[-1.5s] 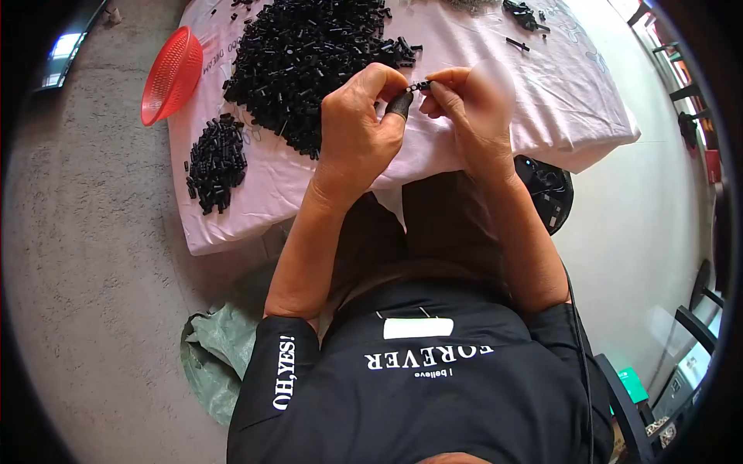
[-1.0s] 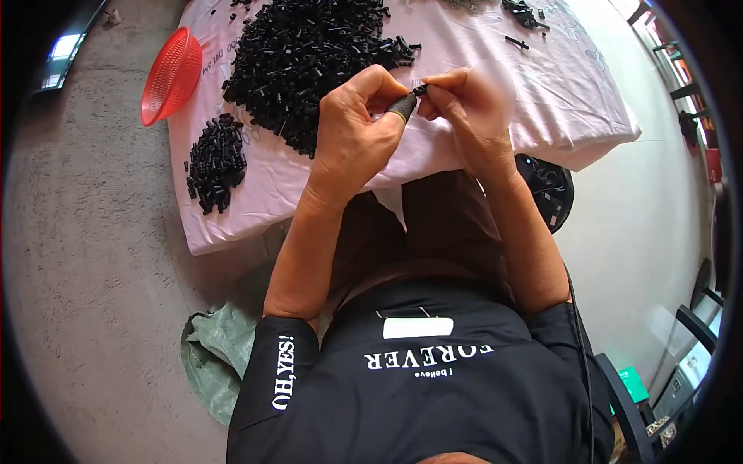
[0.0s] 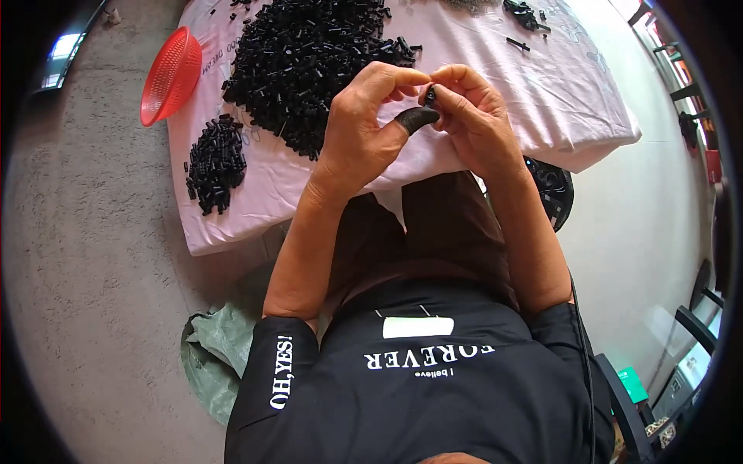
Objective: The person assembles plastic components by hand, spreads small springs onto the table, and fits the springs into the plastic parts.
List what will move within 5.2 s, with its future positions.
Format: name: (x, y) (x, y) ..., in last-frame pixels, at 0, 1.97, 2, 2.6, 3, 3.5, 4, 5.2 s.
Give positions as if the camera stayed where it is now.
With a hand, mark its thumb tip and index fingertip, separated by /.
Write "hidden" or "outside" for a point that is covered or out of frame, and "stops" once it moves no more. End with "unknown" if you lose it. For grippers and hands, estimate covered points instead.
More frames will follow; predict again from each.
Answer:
black plastic housing: hidden hidden hidden hidden (394, 90) (428, 83) (439, 76) (429, 84)
left hand: (419, 108)/(416, 84) (253, 159)/(246, 136) (255, 157)/(249, 133) (355, 101)/(370, 88) (354, 102)/(373, 87) (393, 94)/(416, 75) (396, 88)/(410, 78) (382, 101)/(408, 87)
right hand: (439, 88)/(428, 82) (459, 78)/(443, 66) (459, 78)/(443, 66) (444, 80)/(434, 68) (455, 76)/(452, 64) (432, 87)/(427, 71) (448, 77)/(438, 66) (438, 82)/(427, 80)

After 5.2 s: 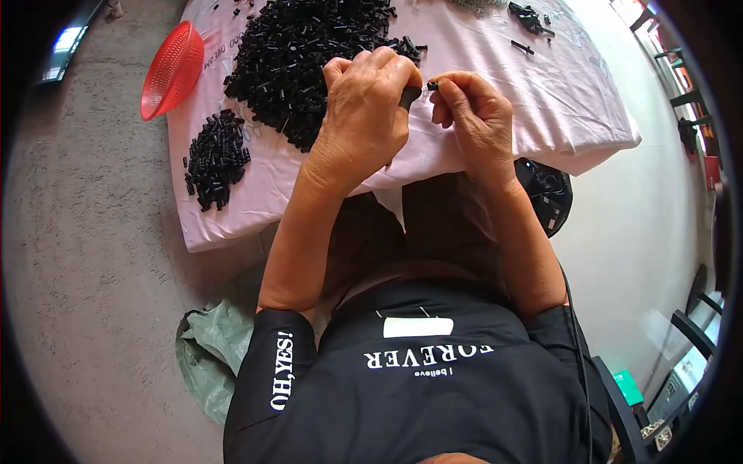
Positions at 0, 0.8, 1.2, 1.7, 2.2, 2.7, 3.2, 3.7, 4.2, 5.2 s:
left hand: (385, 101)/(412, 87) (395, 85)/(414, 72) (374, 98)/(387, 86) (376, 99)/(385, 85) (386, 100)/(404, 79) (410, 102)/(420, 88) (411, 108)/(420, 95) (428, 115)/(425, 104) (425, 112)/(441, 77) (410, 108)/(437, 80)

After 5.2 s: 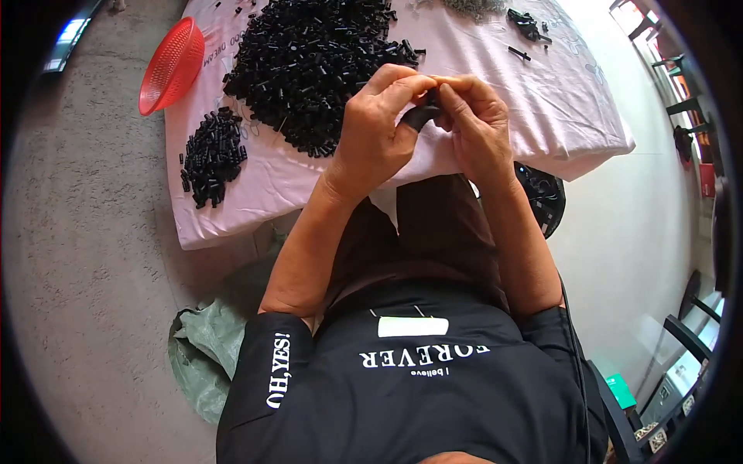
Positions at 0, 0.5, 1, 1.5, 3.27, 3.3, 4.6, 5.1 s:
black plastic housing: (433, 97) (238, 124) hidden hidden hidden hidden hidden hidden
left hand: (407, 110)/(435, 84) (247, 146)/(238, 122) (332, 116)/(349, 100) (345, 102)/(355, 84) (399, 102)/(418, 90) (400, 102)/(418, 90) (382, 99)/(397, 86) (402, 98)/(407, 78)
right hand: (445, 90)/(438, 84) (449, 83)/(440, 68) (447, 85)/(438, 71) (441, 88)/(435, 74) stops

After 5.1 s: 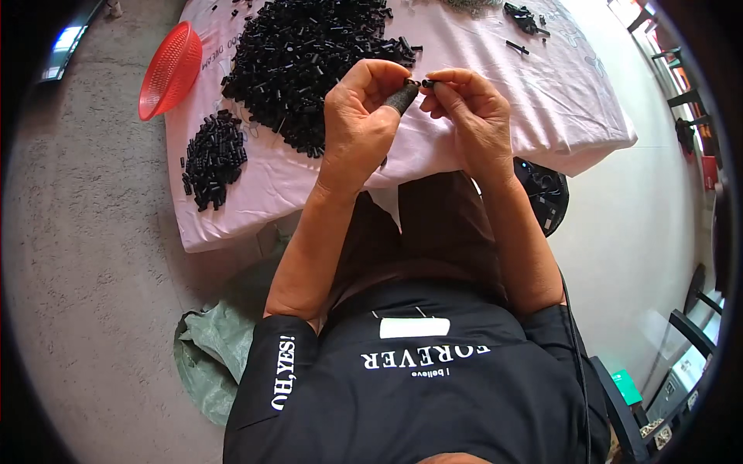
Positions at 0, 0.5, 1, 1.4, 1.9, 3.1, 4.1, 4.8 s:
black plastic housing: (428, 84) (428, 88) (428, 91) (436, 91) (433, 97) (431, 104) hidden hidden
left hand: (399, 95)/(404, 75) (414, 104)/(414, 92) (405, 111)/(414, 99) (406, 105)/(418, 95) (397, 114)/(417, 100) (402, 119)/(435, 89) (242, 147)/(238, 124) (351, 80)/(370, 55)
right hand: (437, 85)/(429, 75) (438, 88)/(428, 76) (440, 89)/(427, 77) (447, 85)/(439, 69) (444, 89)/(438, 68) (439, 96)/(433, 81) (460, 78)/(447, 63) (465, 77)/(454, 61)

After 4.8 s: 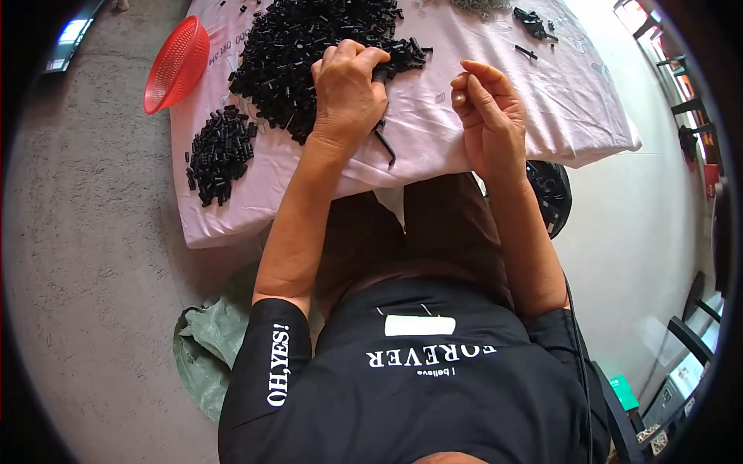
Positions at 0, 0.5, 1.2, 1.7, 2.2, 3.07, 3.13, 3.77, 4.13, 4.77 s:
black plastic housing: hidden (414, 80) (482, 72) (459, 78) (447, 83) stops
left hand: (362, 78)/(382, 55) (380, 91)/(401, 71) (421, 93)/(435, 83) (411, 90)/(427, 78) (415, 94)/(428, 85) (400, 78)/(411, 68) (379, 72)/(391, 62) (364, 91)/(380, 80) (373, 92)/(392, 75) (423, 94)/(436, 73)
right hand: (476, 80)/(466, 64) (441, 88)/(443, 71) (495, 79)/(497, 69) (473, 76)/(467, 69) (458, 81)/(451, 76) (455, 85)/(443, 81) (457, 84)/(444, 80) (450, 82)/(442, 77) (451, 83)/(442, 77) (458, 80)/(445, 76)

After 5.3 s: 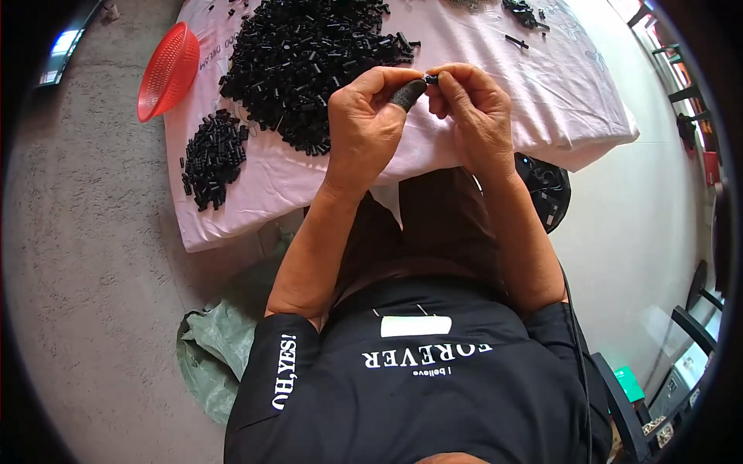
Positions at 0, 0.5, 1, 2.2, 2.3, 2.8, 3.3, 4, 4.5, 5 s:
black plastic housing: (432, 79) (430, 85) (432, 85) (435, 87) (434, 88) (432, 87) (430, 91) (428, 103) (420, 103) (224, 141)
left hand: (411, 92)/(421, 74) (413, 98)/(422, 87) (403, 103)/(416, 90) (407, 104)/(418, 92) (403, 107)/(417, 93) (412, 106)/(417, 95) (423, 105)/(422, 81) (406, 117)/(429, 90) (399, 122)/(424, 92) (234, 153)/(227, 132)
right hand: (444, 76)/(431, 72) (443, 80)/(431, 74) (442, 82)/(429, 74) (448, 85)/(443, 75) (445, 86)/(440, 76) (443, 83)/(434, 74) (443, 85)/(432, 75) (437, 94)/(432, 84) (431, 100)/(424, 89) (442, 79)/(423, 68)

